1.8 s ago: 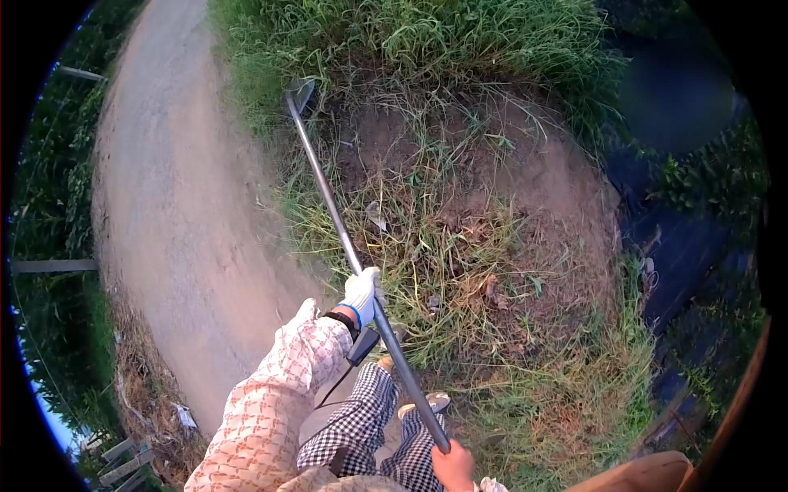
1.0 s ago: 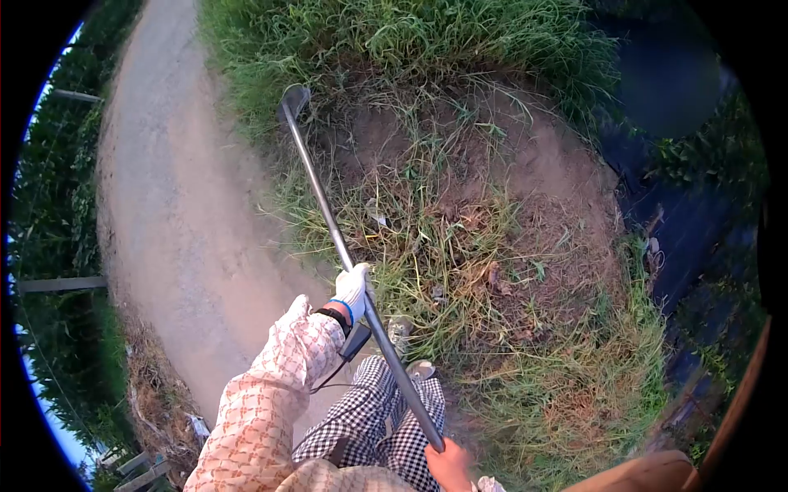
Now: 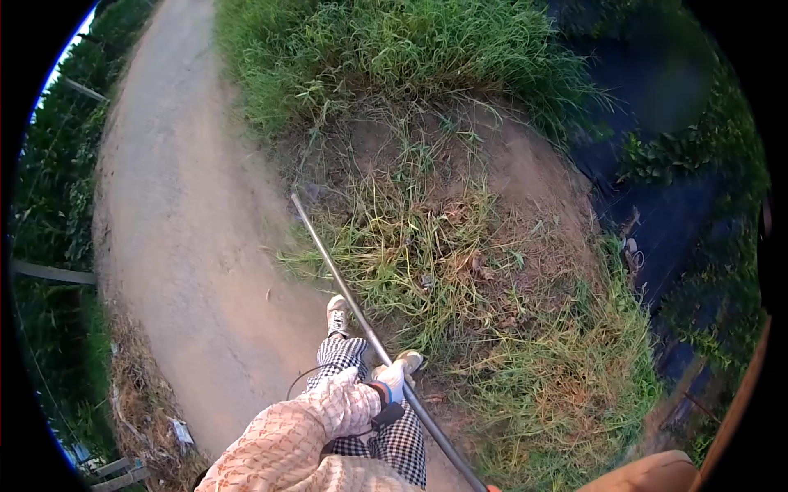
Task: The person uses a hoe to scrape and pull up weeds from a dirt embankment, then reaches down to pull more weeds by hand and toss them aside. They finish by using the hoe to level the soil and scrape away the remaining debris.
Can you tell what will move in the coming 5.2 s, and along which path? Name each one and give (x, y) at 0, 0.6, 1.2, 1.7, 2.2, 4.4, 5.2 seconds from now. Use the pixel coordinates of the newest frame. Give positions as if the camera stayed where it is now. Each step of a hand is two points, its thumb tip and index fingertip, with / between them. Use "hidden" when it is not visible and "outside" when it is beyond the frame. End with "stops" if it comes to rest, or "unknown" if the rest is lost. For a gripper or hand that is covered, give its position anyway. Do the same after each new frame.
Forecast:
long metal-handled hoe: hidden (292, 203) (309, 207) (282, 190) (322, 227) (340, 244) (466, 386)
bundle of long green weeds: (379, 246) (379, 246) (379, 246) (379, 246) (379, 246) (379, 246) (383, 264)

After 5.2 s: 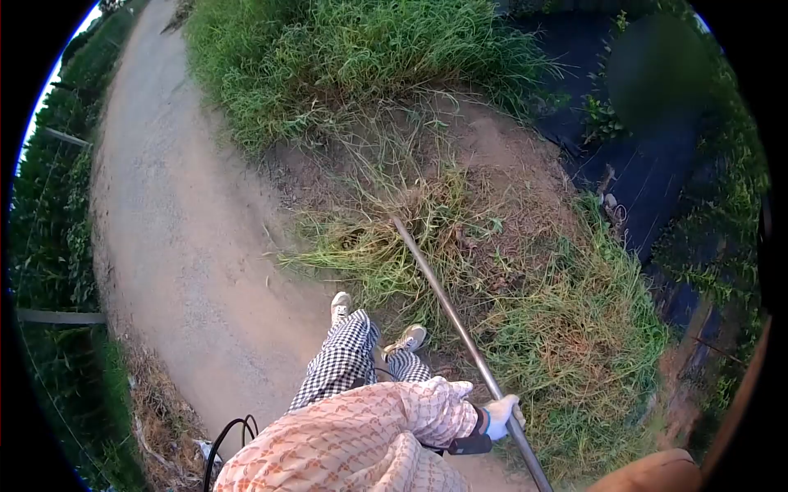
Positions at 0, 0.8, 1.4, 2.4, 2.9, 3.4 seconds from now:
long metal-handled hoe: (459, 330) (308, 275) (306, 286) (365, 346) (351, 330) (431, 383)
bundle of long green weeds: (376, 248) (374, 248) (374, 248) (374, 248) (374, 248) (413, 287)
left hand: (515, 396)/(513, 402) (330, 278)/(330, 284) (326, 292)/(326, 299) (388, 379)/(389, 383) (365, 334)/(367, 341) (468, 452)/(464, 458)
right hand: (559, 484)/outside (378, 418)/(388, 432) (368, 434)/(376, 441) outside (419, 462)/(423, 469) outside

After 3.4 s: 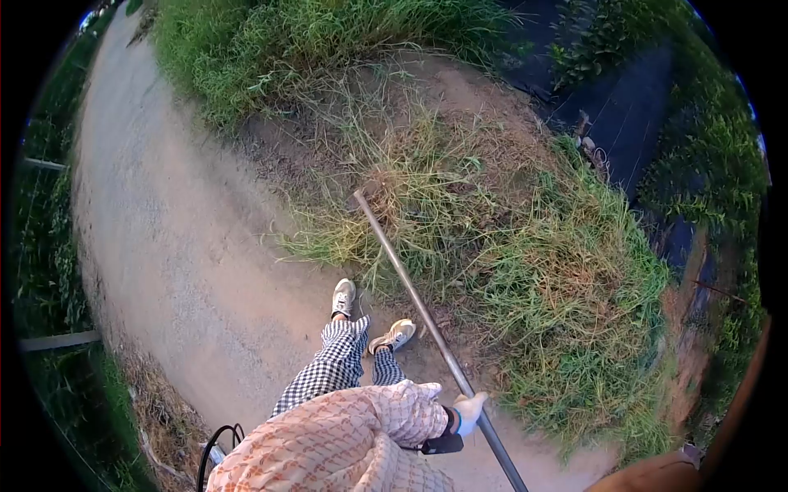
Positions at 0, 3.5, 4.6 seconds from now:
long metal-handled hoe: (428, 320) hidden (360, 321)

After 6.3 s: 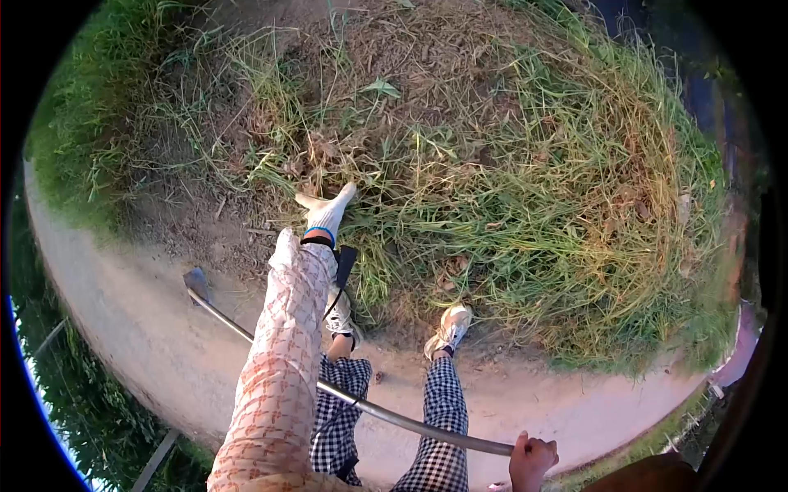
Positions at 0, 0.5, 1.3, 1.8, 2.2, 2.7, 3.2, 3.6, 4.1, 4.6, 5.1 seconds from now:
long metal-handled hoe: (339, 394) (345, 404) (374, 459) (450, 486) (319, 395) (305, 335) (243, 360) (297, 347) (282, 333) (225, 379) outside
clump of weeds with brown roots: (323, 162) (340, 165) (514, 57) (637, 93) (623, 159) (623, 159) hidden hidden hidden hidden hidden
handful of leafy grass stalks: hidden hidden (333, 93) (333, 93) (333, 93) (341, 92) (621, 84) (589, 97) hidden hidden hidden
small leafy weed sprig: hidden hidden hidden hidden hidden hidden (332, 90) (332, 90) (276, 107) outside hidden
left hand: (349, 191)/(291, 201) (364, 203)/(352, 199) (644, 159)/(621, 129) unknown
right hand: (524, 437)/(525, 450) (517, 449)/(519, 461) (511, 478)/(517, 485) (525, 477)/(529, 481) (542, 431)/(546, 447) (564, 374)/(569, 404) (539, 441)/(547, 459) (557, 389)/(563, 416) (555, 370)/(560, 403) (489, 464)/(507, 472) outside

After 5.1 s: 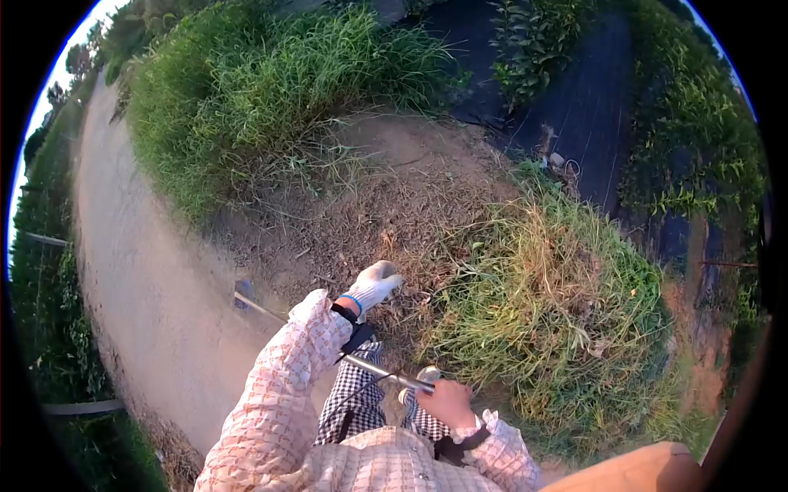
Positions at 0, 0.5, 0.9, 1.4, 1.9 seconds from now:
long metal-handled hoe: (345, 357) (235, 307) (235, 263) (222, 192) (253, 208)
left hand: (399, 282)/(394, 273) (255, 313)/(262, 316) (260, 263)/(260, 274) (229, 200)/(236, 217) (278, 167)/(289, 182)
right hand: (420, 393)/(432, 392) (335, 317)/(363, 312) (268, 219)/(300, 213) (298, 104)/(312, 99) (334, 120)/(334, 115)

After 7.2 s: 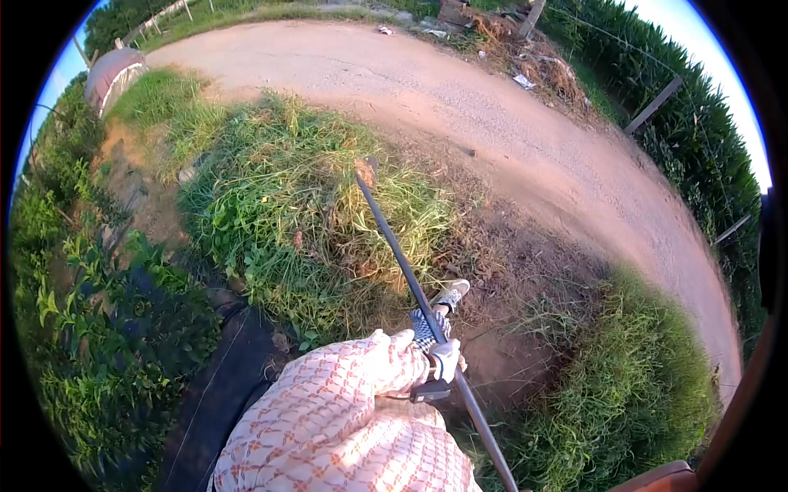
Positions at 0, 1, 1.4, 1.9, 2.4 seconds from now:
long metal-handled hoe: hidden (475, 343) (529, 346) (572, 327) (644, 288)

